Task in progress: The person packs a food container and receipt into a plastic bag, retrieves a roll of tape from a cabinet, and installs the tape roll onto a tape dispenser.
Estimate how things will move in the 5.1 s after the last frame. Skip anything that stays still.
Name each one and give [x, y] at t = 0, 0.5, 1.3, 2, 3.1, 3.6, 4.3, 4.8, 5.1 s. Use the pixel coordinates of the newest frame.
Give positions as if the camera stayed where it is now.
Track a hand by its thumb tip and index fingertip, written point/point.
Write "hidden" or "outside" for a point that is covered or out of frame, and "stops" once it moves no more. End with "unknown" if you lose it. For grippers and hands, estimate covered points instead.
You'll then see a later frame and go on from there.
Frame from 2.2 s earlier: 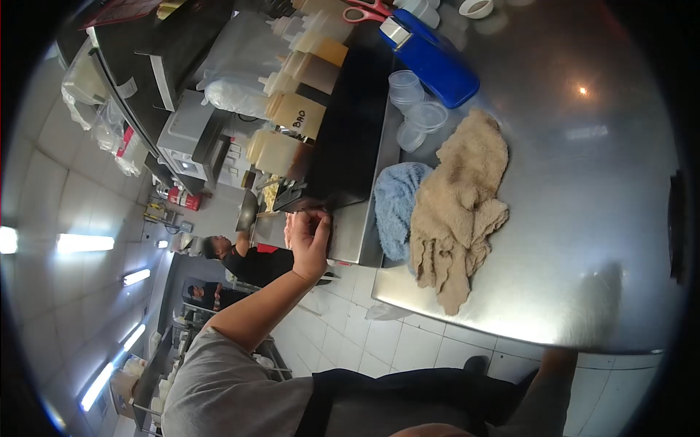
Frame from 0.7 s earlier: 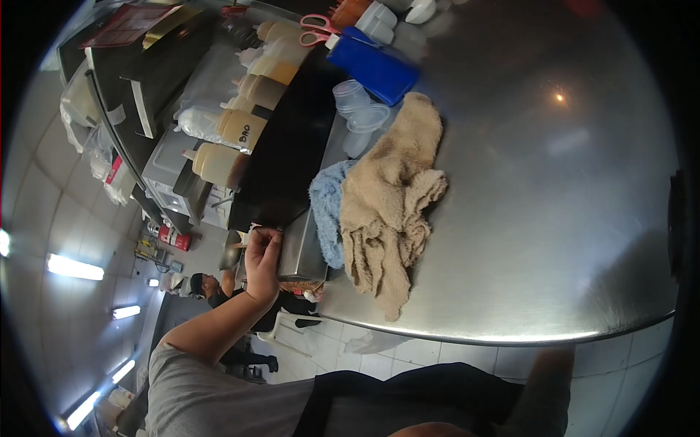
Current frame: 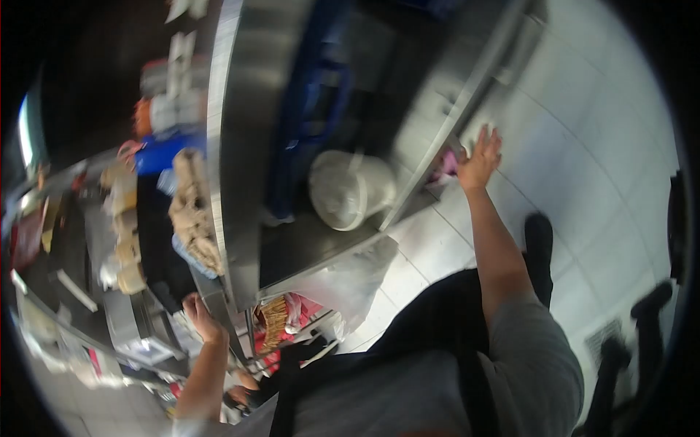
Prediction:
yellow tape roll: hidden [460, 86] [440, 207] [366, 397] outside outside outside outside outside
left hand: [197, 296]/[197, 295] [188, 295]/[184, 286] [191, 300]/[188, 295] [215, 343]/[200, 337] outside outside outside outside outside
right hand: [462, 150]/[484, 126] [472, 148]/[474, 125] [472, 128]/[464, 112] [363, 413]/[378, 360] outside outside outside outside outside

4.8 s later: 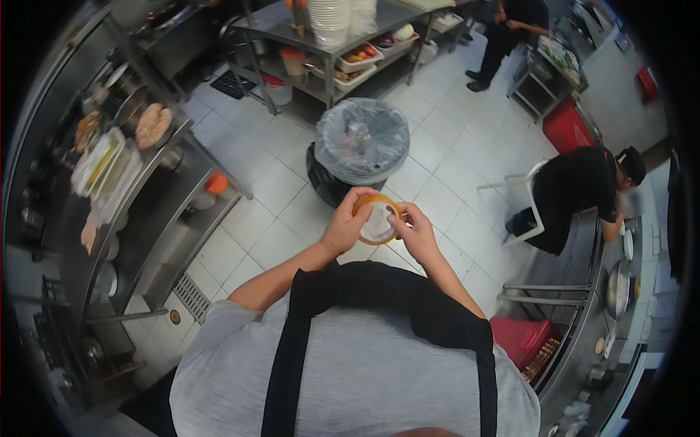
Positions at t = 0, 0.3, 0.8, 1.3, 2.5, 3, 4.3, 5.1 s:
yellow tape roll: [377, 220] [388, 142] [497, 137] [547, 192] outside outside outside outside
clear plastic wrapper: [377, 222] [387, 142] [360, 119] hidden hidden hidden hidden hidden
left hand: [372, 207]/[375, 193] [380, 134]/[390, 140] [356, 114]/[351, 111] [506, 141]/[514, 138] outside outside outside outside
right hand: [392, 218]/[392, 208] [404, 134]/[398, 138] [503, 140]/[501, 144] [565, 216]/[554, 200] outside outside outside outside

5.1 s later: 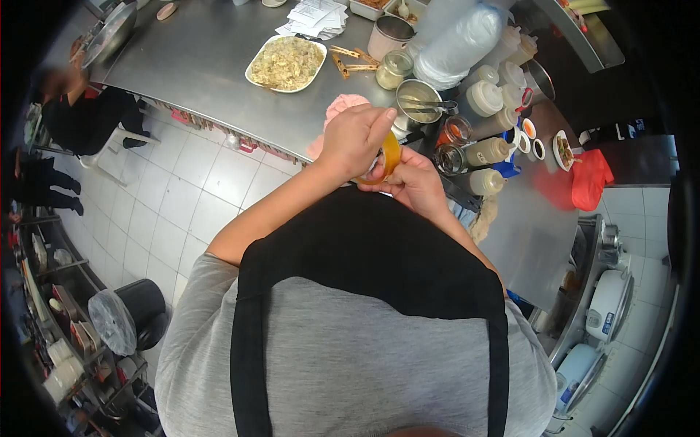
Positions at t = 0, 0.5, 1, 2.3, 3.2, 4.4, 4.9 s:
yellow tape roll: [386, 156] [376, 165] [373, 181] [383, 193] [376, 194] stops
left hand: [392, 113]/[388, 122] [380, 119]/[376, 137] [355, 134]/[369, 164] [366, 168]/[364, 187] [358, 168]/[362, 187] [357, 169]/[358, 189] [358, 171]/[349, 190]
right hand: [389, 171]/[378, 160] [383, 179]/[370, 168] [373, 183]/[386, 173] [377, 204]/[411, 184] [366, 208]/[397, 182] [369, 207]/[397, 183] [369, 210]/[398, 193]

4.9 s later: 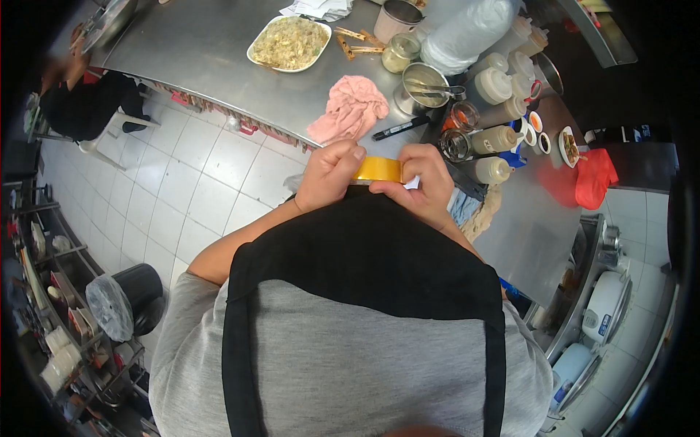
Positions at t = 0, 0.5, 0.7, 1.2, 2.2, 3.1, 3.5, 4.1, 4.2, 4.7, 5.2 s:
yellow tape roll: [377, 170] [373, 167] [364, 164] [353, 162] [348, 163] [349, 160] [338, 163] [387, 177] [421, 194] [562, 229] [543, 213]
empty white tape core: hidden hidden hidden hidden hidden hidden hidden hidden hidden [586, 184] [529, 140]
left hand: [361, 150]/[351, 170] [354, 142]/[343, 167] [346, 140]/[340, 166] [335, 140]/[329, 165] [328, 138]/[345, 153] [328, 137]/[341, 156] [328, 125]/[338, 142] [387, 153]/[377, 158] [411, 206]/[411, 184] [557, 231]/[572, 230] [527, 132]/[529, 137]
right hand: [371, 191]/[402, 174] [364, 186]/[395, 159] [357, 184]/[389, 155] [349, 181]/[377, 152] [331, 179]/[381, 138] [331, 182]/[384, 143] [382, 162]/[375, 142] [437, 204]/[439, 196] [465, 236]/[467, 235] [558, 236]/[548, 222] [535, 206]/[547, 198]

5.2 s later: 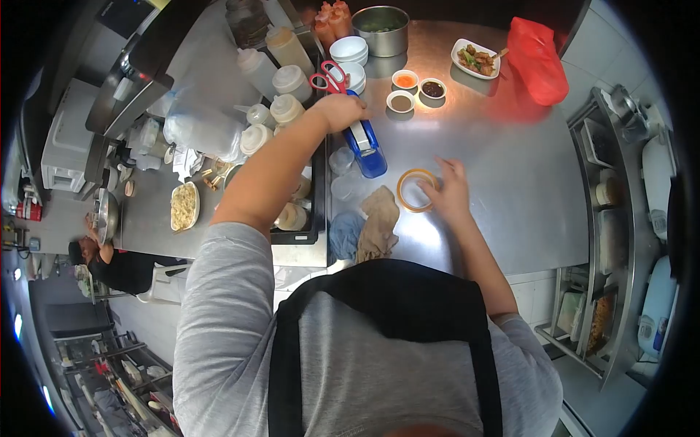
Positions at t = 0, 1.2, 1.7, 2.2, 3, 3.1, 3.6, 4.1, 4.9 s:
yellow tape roll: [418, 189] [409, 202] [409, 202] [409, 202] [409, 202] [409, 202] [416, 211] [409, 213] [408, 204]
empty white tape core: [357, 127] hidden [447, 219] [455, 225] [457, 213] [487, 206] [507, 196] stops
black tape dispenser hub: hidden hidden [447, 220] [456, 226] [442, 224] [442, 224] [439, 226] [415, 198] [414, 194]
left hand: [352, 120]/[365, 120] [439, 130]/[451, 122] [441, 202]/[445, 196] [445, 210]/[449, 203] [456, 205]/[456, 188] [441, 204]/[442, 184] [408, 211]/[412, 206] [403, 199]/[400, 176] [405, 211]/[407, 185]
right hand: [421, 182]/[438, 157] [411, 146]/[414, 127] [460, 222]/[464, 216] [465, 214]/[471, 210] [470, 200]/[470, 190] [501, 200]/[501, 190] [433, 239]/[448, 208] [414, 212]/[424, 180] [418, 213]/[419, 188]

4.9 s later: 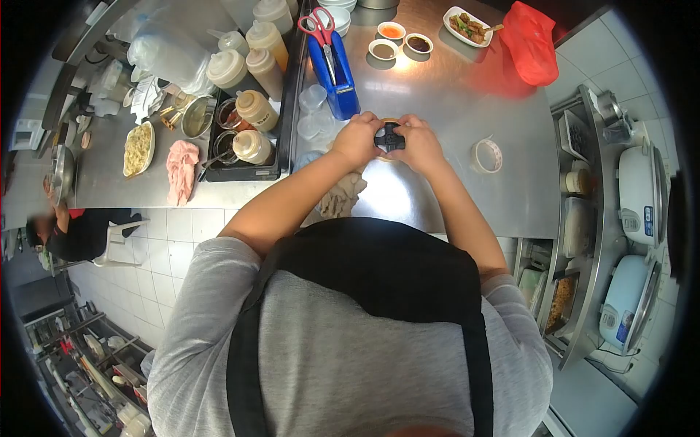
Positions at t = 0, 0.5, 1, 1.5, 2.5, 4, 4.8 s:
yellow tape roll: [389, 139] [402, 136] [421, 95] [344, 41] [301, 47] [296, 52] [291, 55]
red-handled scissors: [320, 31] [320, 31] [313, 24] [332, 15] [328, 19] [338, 10] hidden
black tape dispenser hub: [389, 138] [404, 133] [418, 103] [350, 57] hidden [318, 60] [315, 62]
left hand: [378, 154]/[383, 127] [393, 155]/[403, 111] [351, 30]/[368, 3] [325, 5]/[332, 1] [310, 13]/[319, 11] [310, 18]/[325, 8] [310, 14]/outside
right hand: [392, 158]/[396, 133] [415, 122]/[409, 115] [437, 95]/[434, 88] [360, 47]/[369, 36] [315, 48]/[324, 32] [331, 58]/[325, 43] [332, 61]/[332, 54]

